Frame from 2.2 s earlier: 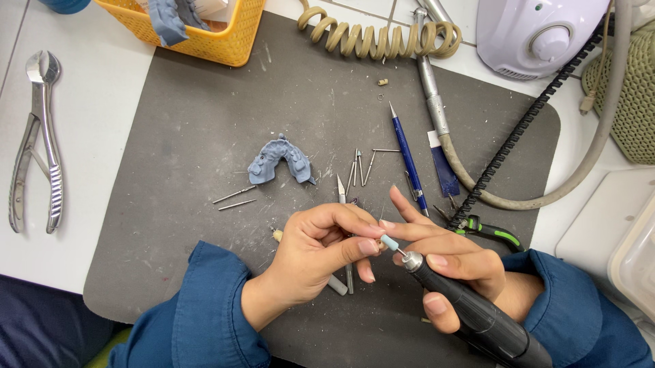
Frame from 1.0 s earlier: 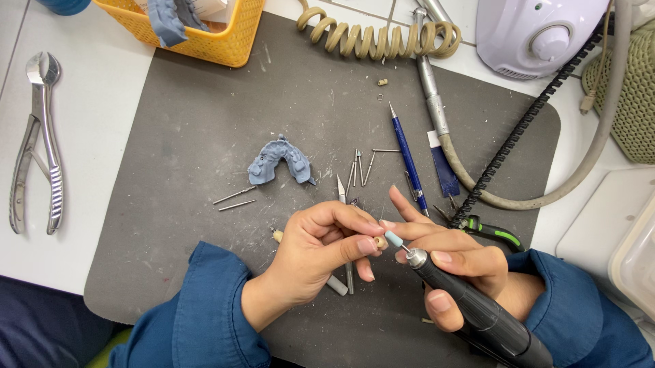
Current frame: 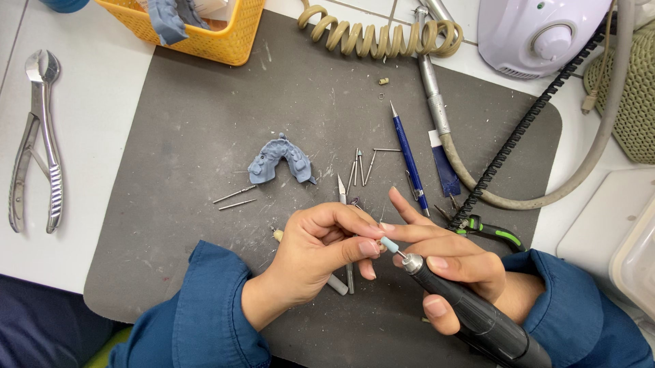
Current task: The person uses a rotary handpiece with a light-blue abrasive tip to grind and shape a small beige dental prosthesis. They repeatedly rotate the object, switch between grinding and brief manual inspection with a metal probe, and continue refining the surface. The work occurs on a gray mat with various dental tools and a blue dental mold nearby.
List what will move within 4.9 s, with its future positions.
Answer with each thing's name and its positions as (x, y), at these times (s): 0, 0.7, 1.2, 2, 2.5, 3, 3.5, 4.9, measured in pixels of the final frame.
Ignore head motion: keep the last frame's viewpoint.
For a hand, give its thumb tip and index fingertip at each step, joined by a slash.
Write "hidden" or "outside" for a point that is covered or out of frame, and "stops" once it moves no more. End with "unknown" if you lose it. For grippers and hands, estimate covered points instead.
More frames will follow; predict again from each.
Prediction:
black rotary handpiece with light-blue tip: (473, 313) (473, 310) (475, 308) (447, 292) (452, 300) (465, 282) (462, 277) (469, 273)
small beige dental prosthesis: (381, 245) (379, 242) (381, 238) (361, 227) (362, 240) (358, 227) (344, 200) (366, 220)
left hand: (367, 245)/(370, 235) (366, 241)/(369, 229) (368, 240)/(370, 227) (352, 228)/(359, 214) (352, 238)/(361, 230) (347, 226)/(363, 215) (334, 199)/(350, 196) (360, 212)/(375, 230)
right hand: (429, 296)/(440, 263) (427, 292)/(439, 259) (434, 287)/(446, 252) (419, 292)/(437, 264) (416, 295)/(425, 270) (434, 270)/(439, 240) (435, 261)/(444, 226) (436, 255)/(441, 219)

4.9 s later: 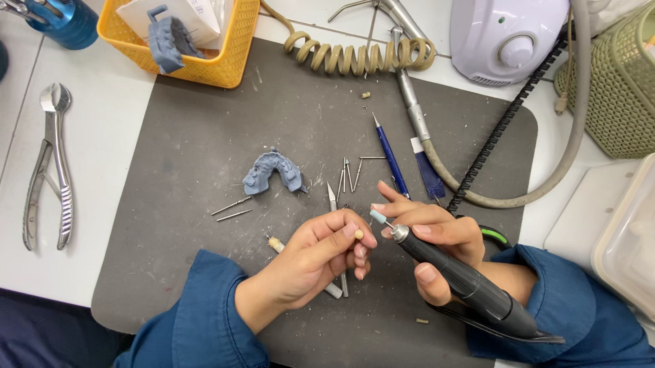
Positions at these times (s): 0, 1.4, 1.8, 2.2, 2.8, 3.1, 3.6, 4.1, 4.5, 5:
black rotary handpiece with light-blue tip: (464, 280) (382, 245) (390, 273) stops
small beige dental prosthesis: (358, 234) (287, 191) (285, 207) (320, 255) (325, 251) (329, 252) (332, 253) (328, 263) (327, 298) (322, 270)
white holder stick with beige tip: (327, 286) (327, 286) (318, 269) (369, 254) (364, 260) (367, 259) (368, 260) (375, 262) (377, 287) (373, 284)
left hand: (352, 226)/(367, 243) (283, 198)/(281, 176) (283, 216)/(281, 197) (316, 266)/(314, 250) (322, 260)/(322, 245) (324, 259)/(329, 244) (327, 258)/(332, 246) (317, 268)/(327, 259) (318, 301)/(354, 248) (314, 263)/(380, 308)
right hand: (423, 263)/(425, 230) (319, 347)/(330, 317) (337, 300)/(339, 288) (373, 283)/(374, 270) (370, 285)/(376, 269) (371, 285)/(377, 271) (370, 286)/(377, 272) (377, 283)/(394, 269) (384, 300)/(414, 300) (384, 288)/(410, 297)

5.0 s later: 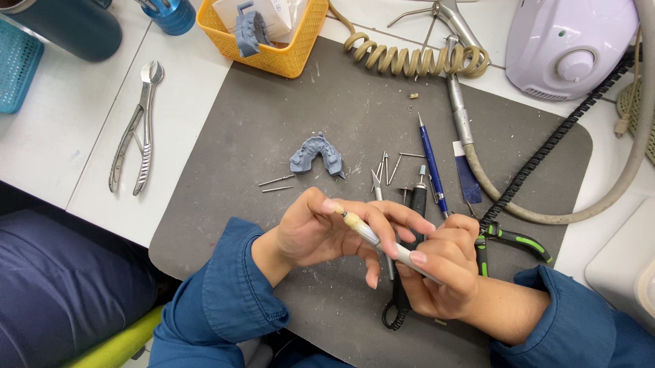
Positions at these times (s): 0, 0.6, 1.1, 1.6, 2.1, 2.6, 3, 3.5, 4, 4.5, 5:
small beige dental prosthesis: (339, 209) (335, 185) (336, 183) (325, 175) (363, 199) (370, 199) (371, 202) stops
white holder stick with beige tip: (387, 246) (368, 230) (369, 228) (358, 233) (371, 267) (372, 246) (368, 243) (366, 245) (366, 246) (370, 249) (374, 249)
silver metal craft knife: (387, 250) (387, 250) (387, 250) (387, 250) (446, 189) (440, 191) (422, 216) (417, 217) (418, 216) (415, 219) (412, 215)
left hand: (333, 199)/(388, 254) (333, 177)/(365, 180) (337, 169)/(364, 180) (330, 171)/(344, 179) (368, 198)/(380, 202) (376, 199)/(384, 197) (379, 197)/(360, 232) (376, 199)/(353, 240) (377, 200)/(355, 240) (376, 202)/(376, 234) (373, 198)/(382, 208)
right hand: (397, 253)/(420, 255) (382, 262)/(395, 250) (377, 278)/(393, 243) (377, 235)/(374, 197) (439, 197)/(441, 186) (445, 229)/(437, 197) (413, 236)/(406, 218) (413, 236)/(403, 220) (413, 234)/(405, 219) (410, 235)/(404, 223) (409, 228)/(400, 219)

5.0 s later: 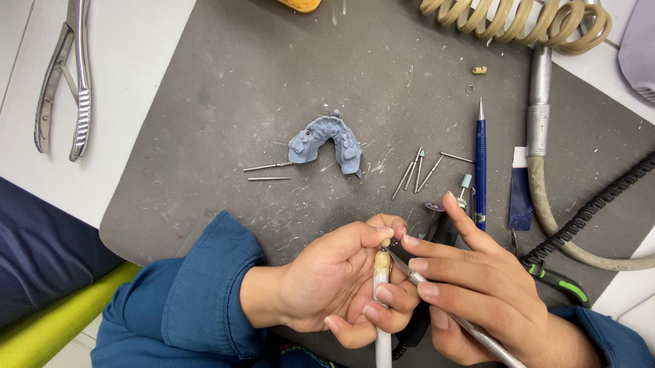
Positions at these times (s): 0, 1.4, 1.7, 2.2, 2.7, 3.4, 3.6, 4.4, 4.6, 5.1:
small beige dental prosthesis: (386, 242) (373, 263) (371, 267) (371, 269) (371, 271) (372, 270) (374, 271) (320, 254) (330, 245) (330, 255)
white holder stick with beige tip: (382, 319) (356, 333) (354, 336) (352, 338) (352, 338) (353, 338) (355, 339) (367, 297) (392, 292) (368, 300)
silver metal craft knife: (455, 317) (449, 337) (446, 341) (444, 342) (445, 342) (444, 341) (447, 340) (382, 218) stops
left hand: (387, 228)/(399, 251) (383, 252)/(376, 279) (384, 256)/(371, 296) (383, 260)/(380, 293) (384, 259)/(371, 307) (384, 259)/(372, 293) (382, 259)/(388, 281) (310, 235)/(333, 252) (314, 236)/(339, 242) (327, 239)/(348, 301)
right hand: (434, 294)/(426, 286) (436, 321)/(428, 314) (428, 326)/(422, 318) (426, 324)/(421, 320) (423, 323)/(422, 320) (424, 323)/(419, 318) (434, 324)/(430, 322) (381, 315)/(390, 302) (403, 306)/(412, 297) (391, 316)/(405, 318)

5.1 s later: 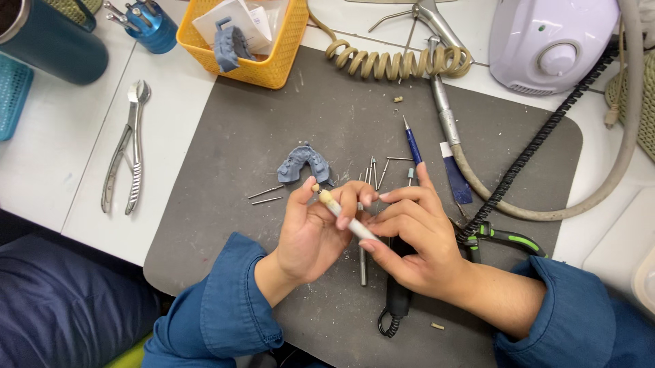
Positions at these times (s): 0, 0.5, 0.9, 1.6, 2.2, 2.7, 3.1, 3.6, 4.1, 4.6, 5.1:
small beige dental prosthesis: (315, 188) (342, 188) (357, 190) (362, 188) (362, 188) (362, 188) (363, 187) (361, 187) (341, 174) (281, 167) (324, 128)
white holder stick with beige tip: (351, 222) (370, 250) (374, 261) (375, 258) (375, 257) (375, 257) (376, 257) (375, 257) (361, 232) (323, 190) (377, 147)
blue mechanical pencil: hidden (429, 149) (477, 130) (429, 221) (430, 222) (431, 224) (433, 226) (441, 232) (404, 170) (386, 187) (386, 187)
left hand: (311, 178)/(335, 221) (340, 181)/(341, 221) (353, 185)/(351, 221) (356, 183)/(357, 219) (356, 182)/(357, 218) (356, 183)/(358, 219) (355, 182)/(360, 217) (354, 183)/(359, 217) (337, 169)/(351, 199) (268, 165)/(291, 174) (306, 123)/(333, 120)
right hand: (374, 238)/(383, 233) (421, 150)/(408, 124) (478, 121)/(486, 115) (395, 226)/(384, 188) (391, 221)/(382, 186) (391, 221)/(381, 185) (390, 220)/(381, 185) (400, 220)/(394, 188) (421, 158)/(405, 132) (347, 268)/(359, 233) (407, 194)/(401, 191)

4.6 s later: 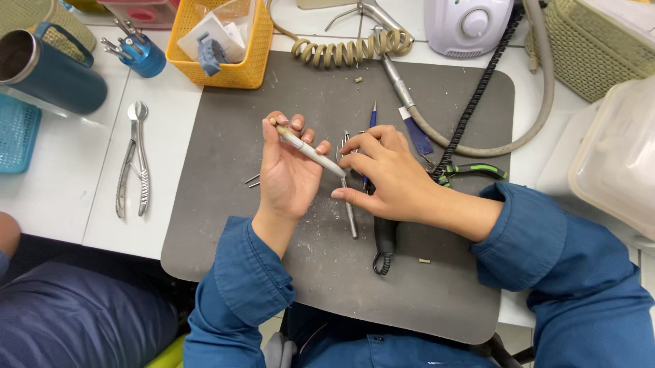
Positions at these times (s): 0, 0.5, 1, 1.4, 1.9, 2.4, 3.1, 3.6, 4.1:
black rotary handpiece with light-blue tip: (385, 225) (385, 225) (385, 225) (385, 225) (371, 200) (410, 191) (404, 155) (368, 133) (346, 144)
small beige dental prosthesis: (273, 122) (301, 83) (260, 82) (271, 92) (311, 139) (324, 171) (342, 160) (351, 179) (346, 180)
white holder stick with beige tip: (311, 152) (348, 107) (337, 122) (324, 119) stops
left hand: (263, 122)/(282, 126) (286, 80)/(307, 75) (253, 80)/(265, 70) (266, 97)/(272, 80) (303, 142)/(310, 128) (317, 173)/(322, 164) (338, 162)/(343, 155) (348, 182)/(355, 176) (344, 177)/(351, 176)
right hand: (339, 198)/(343, 168) (375, 130)/(371, 131) (352, 138)/(359, 131) (335, 105)/(328, 88) (365, 188)/(345, 166) (373, 188)/(396, 171) (374, 135)/(378, 121) (376, 101)/(358, 80) (356, 121)/(340, 87)

